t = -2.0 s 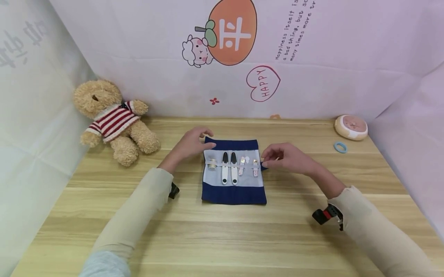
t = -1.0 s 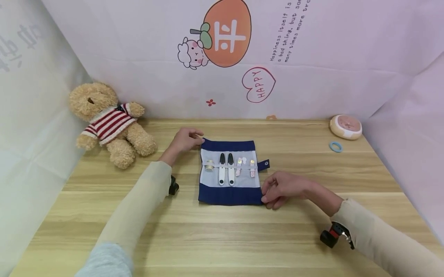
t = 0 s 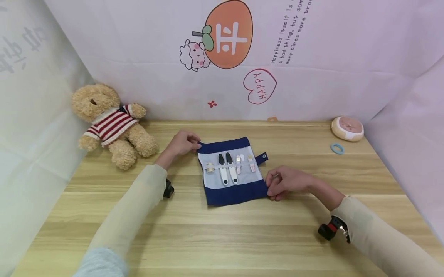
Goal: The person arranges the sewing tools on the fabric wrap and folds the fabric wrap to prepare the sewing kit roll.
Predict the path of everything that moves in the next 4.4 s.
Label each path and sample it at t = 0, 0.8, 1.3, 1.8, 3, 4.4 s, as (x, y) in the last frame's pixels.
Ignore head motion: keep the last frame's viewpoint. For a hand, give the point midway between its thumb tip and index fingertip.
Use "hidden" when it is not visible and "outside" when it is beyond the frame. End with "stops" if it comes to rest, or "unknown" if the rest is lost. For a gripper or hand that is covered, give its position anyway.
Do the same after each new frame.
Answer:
left hand: (205, 143) (197, 156) (194, 162) (193, 171) (197, 186) (211, 185)
right hand: (273, 191) (279, 164) (276, 157) (274, 151) (263, 143) (260, 182)

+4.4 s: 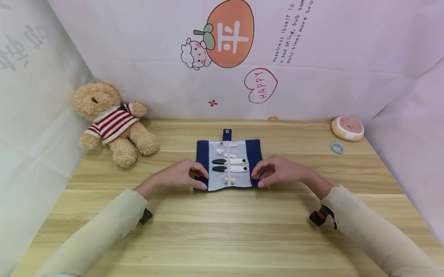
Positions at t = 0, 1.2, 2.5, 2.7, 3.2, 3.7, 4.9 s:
left hand: (212, 183) (212, 186) (212, 157) (220, 158) (228, 170) stops
right hand: (261, 181) (259, 186) (255, 161) (254, 160) (254, 160) (240, 172) (244, 166)

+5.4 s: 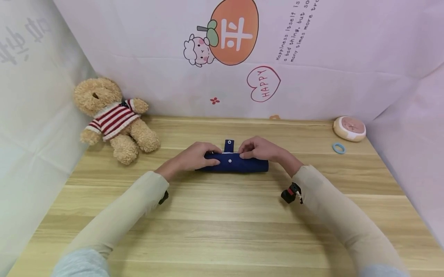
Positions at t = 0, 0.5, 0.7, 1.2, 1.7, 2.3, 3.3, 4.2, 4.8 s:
right hand: (244, 155) (239, 158) (239, 159) (238, 157) (235, 144) (236, 143) (235, 154) (234, 157) (234, 161)

